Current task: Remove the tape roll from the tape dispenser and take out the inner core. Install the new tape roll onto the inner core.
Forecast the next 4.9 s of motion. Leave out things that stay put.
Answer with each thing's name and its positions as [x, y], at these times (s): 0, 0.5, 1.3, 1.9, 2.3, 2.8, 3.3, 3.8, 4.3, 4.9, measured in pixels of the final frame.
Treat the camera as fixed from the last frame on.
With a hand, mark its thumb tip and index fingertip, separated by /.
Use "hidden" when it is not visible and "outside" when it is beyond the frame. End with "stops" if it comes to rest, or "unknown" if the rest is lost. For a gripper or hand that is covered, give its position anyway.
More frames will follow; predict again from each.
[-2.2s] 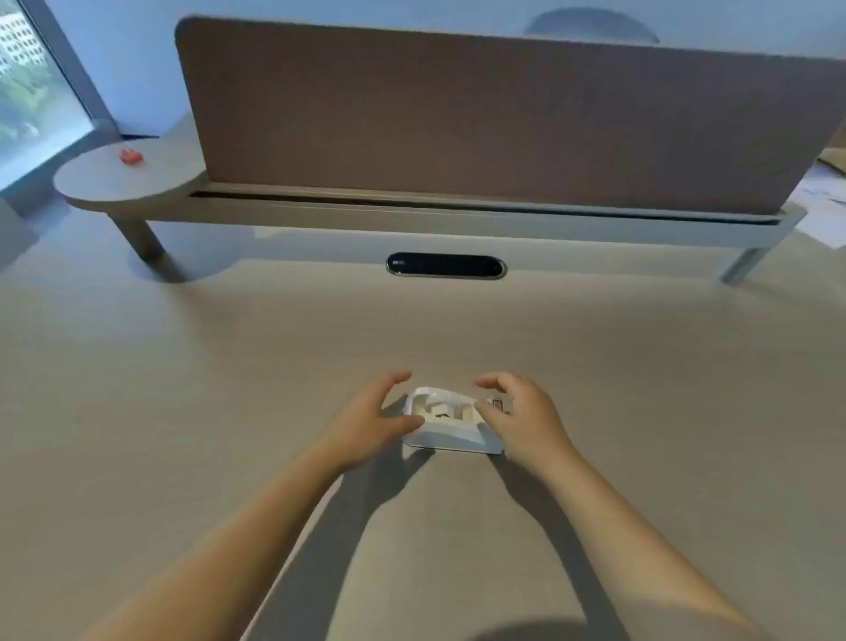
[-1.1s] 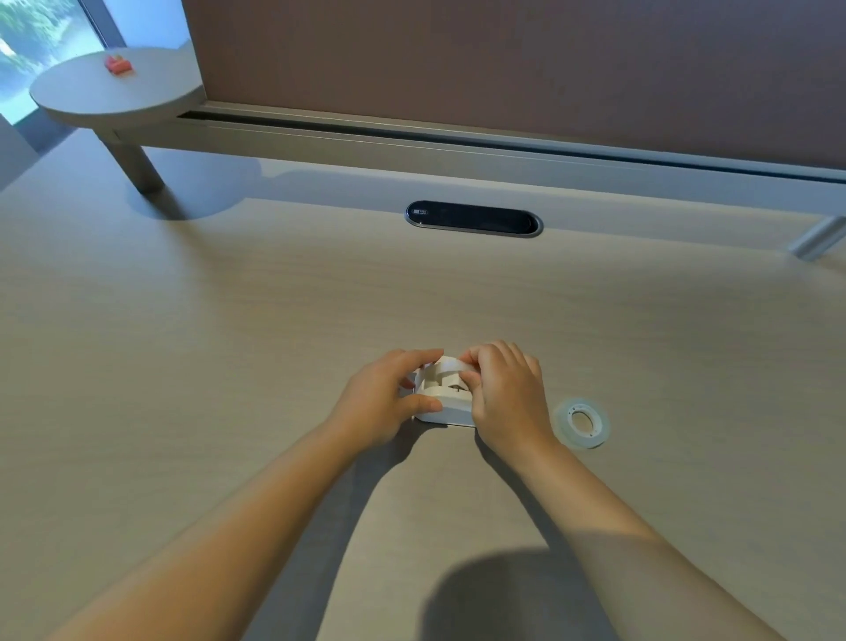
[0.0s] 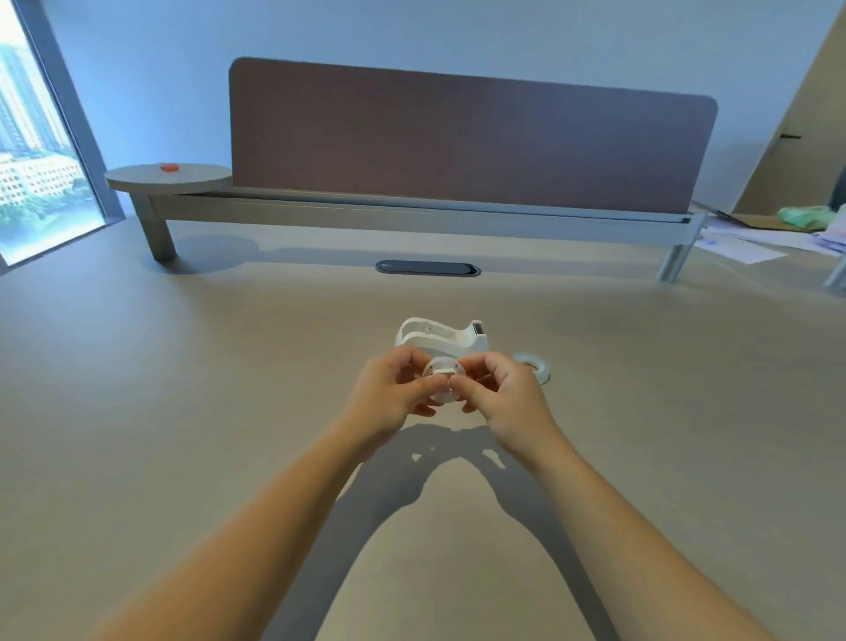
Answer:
white empty tape ring: [444, 378] [469, 389] [447, 387] [454, 381] [441, 380] [437, 398] [442, 402] stops
white square inner core: [444, 379] [471, 390] [455, 386] [461, 376] [450, 377] [491, 386] [566, 360] [599, 373] [541, 351] [477, 374]
translucent full tape roll: [531, 367] [531, 367] [531, 367] [531, 367] [531, 367] [531, 367] [531, 367] [535, 370] [495, 375] [465, 381]
left hand: [454, 374]/[448, 373] [465, 376]/[477, 377] [450, 371]/[458, 382] [455, 363]/[460, 376] [441, 365]/[447, 373] [435, 376]/[443, 381] [491, 363]/[487, 354] [527, 371]/[525, 365] [486, 358]/[507, 365] [460, 363]/[487, 370]
right hand: [442, 370]/[444, 368] [469, 382]/[469, 379] [443, 402]/[454, 383] [451, 373]/[450, 363] [446, 385]/[441, 373] [483, 380]/[477, 373] [557, 357]/[561, 353] [586, 367]/[593, 367] [533, 349]/[542, 341] [475, 378]/[473, 361]

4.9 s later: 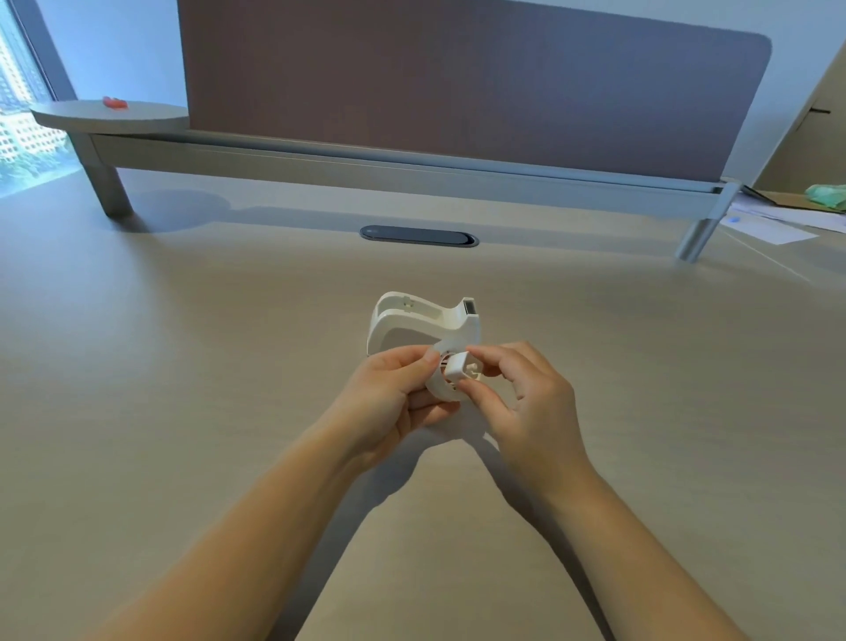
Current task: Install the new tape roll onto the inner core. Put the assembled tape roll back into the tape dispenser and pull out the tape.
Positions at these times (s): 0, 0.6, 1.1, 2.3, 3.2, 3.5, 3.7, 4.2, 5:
white square inner core: [461, 367] [457, 367] [457, 368] [457, 374] [446, 362] [408, 318] [404, 321] [412, 319] [407, 308]
translucent full tape roll: [447, 374] [445, 369] [448, 369] [459, 369] [446, 355] [412, 320] [409, 330] [412, 313] [408, 299]
left hand: [443, 352]/[475, 361] [441, 352]/[468, 356] [443, 353]/[469, 358] [460, 368]/[461, 358] [450, 359]/[449, 335] [404, 311]/[413, 303] [400, 318]/[420, 320] [401, 308]/[407, 293] [400, 290]/[401, 282]
right hand: [459, 372]/[458, 349] [460, 371]/[460, 357] [458, 368]/[460, 359] [453, 361]/[467, 352] [445, 347]/[440, 318] [429, 313]/[419, 288] [427, 317]/[415, 278] [421, 302]/[413, 281] [434, 301]/[432, 288]

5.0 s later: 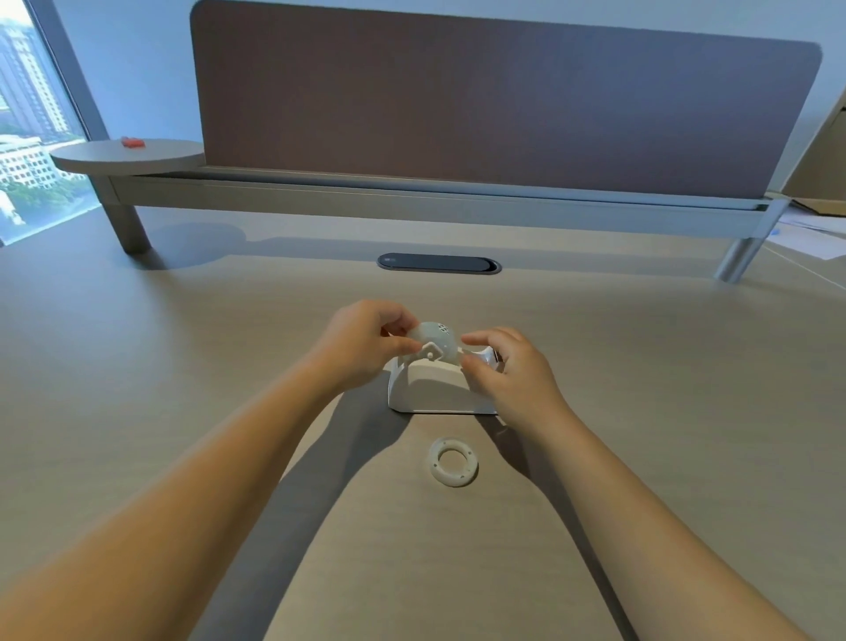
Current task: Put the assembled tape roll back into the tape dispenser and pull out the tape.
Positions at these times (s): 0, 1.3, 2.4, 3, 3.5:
left hand: [423, 335]/[423, 325] [429, 337]/[434, 336] [444, 368]/[422, 324] stops
right hand: [460, 346]/[457, 330] [432, 326]/[427, 339] [451, 326]/[478, 338] [512, 350]/[533, 342] [499, 354]/[513, 360]

